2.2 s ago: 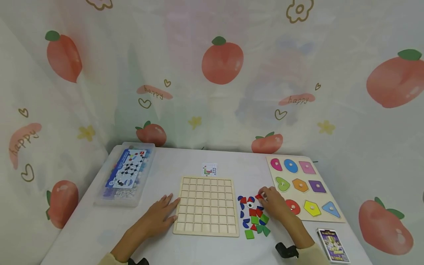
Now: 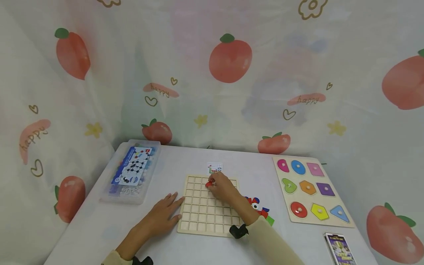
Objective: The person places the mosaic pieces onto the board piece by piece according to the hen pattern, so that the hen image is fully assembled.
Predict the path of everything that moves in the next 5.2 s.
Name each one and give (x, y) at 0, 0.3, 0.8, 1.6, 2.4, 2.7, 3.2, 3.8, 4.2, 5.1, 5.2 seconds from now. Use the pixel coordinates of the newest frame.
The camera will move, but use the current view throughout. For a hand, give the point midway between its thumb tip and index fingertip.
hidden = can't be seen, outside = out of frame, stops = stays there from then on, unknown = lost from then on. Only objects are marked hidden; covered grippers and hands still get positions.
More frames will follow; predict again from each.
red quarter-circle tile: (209, 184) (200, 185) stops
red triangle tile: (256, 200) (256, 200) (256, 200) (256, 200) (255, 200) (253, 195) (250, 191) (235, 185) (203, 189) (190, 192) (190, 192)
right hand: (217, 184) (207, 184) (205, 186) (208, 187) (265, 198) (263, 195) (258, 191) (243, 186) (211, 190) (197, 191) (197, 191)

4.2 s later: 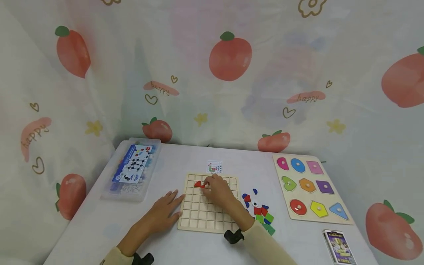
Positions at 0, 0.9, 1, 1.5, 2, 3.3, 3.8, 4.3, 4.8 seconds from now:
red triangle tile: (203, 187) (190, 190) stops
white eye tile: (255, 204) (255, 204) (255, 204) (255, 204) hidden (254, 194) (254, 196) (253, 194) (234, 187)
right hand: (211, 187) (198, 189) (197, 189) (198, 189) (230, 188) (261, 194) (262, 196) (260, 195) (242, 187)

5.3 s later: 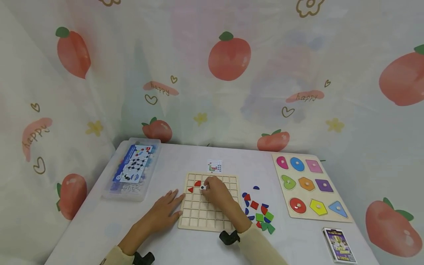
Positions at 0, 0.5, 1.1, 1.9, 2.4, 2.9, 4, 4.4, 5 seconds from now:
light green square tile: (270, 216) (270, 216) (270, 216) (270, 214) (270, 212) (269, 208) (244, 186) (209, 192) (196, 197)
right hand: (211, 188) (206, 190) (205, 189) (249, 200) (278, 215) (277, 209) (251, 186) (216, 192) (203, 198)

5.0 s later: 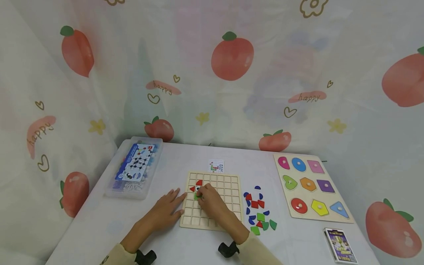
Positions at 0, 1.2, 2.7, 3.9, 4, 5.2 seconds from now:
light green square tile: (260, 217) (260, 216) (252, 205) (197, 203) stops
right hand: (205, 197) (265, 215) (257, 206) (204, 205) (204, 206) (277, 225)

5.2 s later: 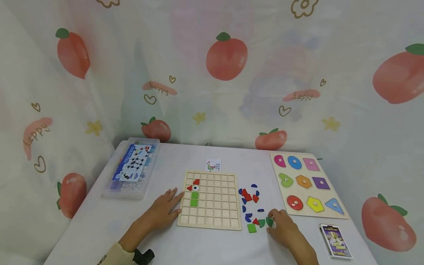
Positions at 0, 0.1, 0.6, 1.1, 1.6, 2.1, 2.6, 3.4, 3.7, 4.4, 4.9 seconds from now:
dark green quarter-circle tile: (270, 222) (270, 221) (269, 219) (265, 214) (225, 206) (194, 211) stops
right hand: (273, 222) (275, 223) (276, 220) (269, 214) (230, 207) (200, 213) (199, 211) (202, 209) (222, 200) (261, 200) (260, 197)

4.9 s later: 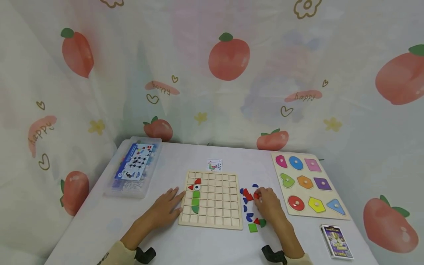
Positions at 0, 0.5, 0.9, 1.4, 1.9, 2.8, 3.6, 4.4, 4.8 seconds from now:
red quarter-circle tile: (256, 196) (214, 201) (203, 200) stops
red square tile: (249, 197) (249, 197) (249, 197) (249, 197) (249, 197) (249, 196) (252, 197) (227, 198) (211, 203)
right hand: (261, 197) (220, 201) (209, 203) (208, 201) (209, 201) (257, 196) (258, 198) (233, 198) (218, 203)

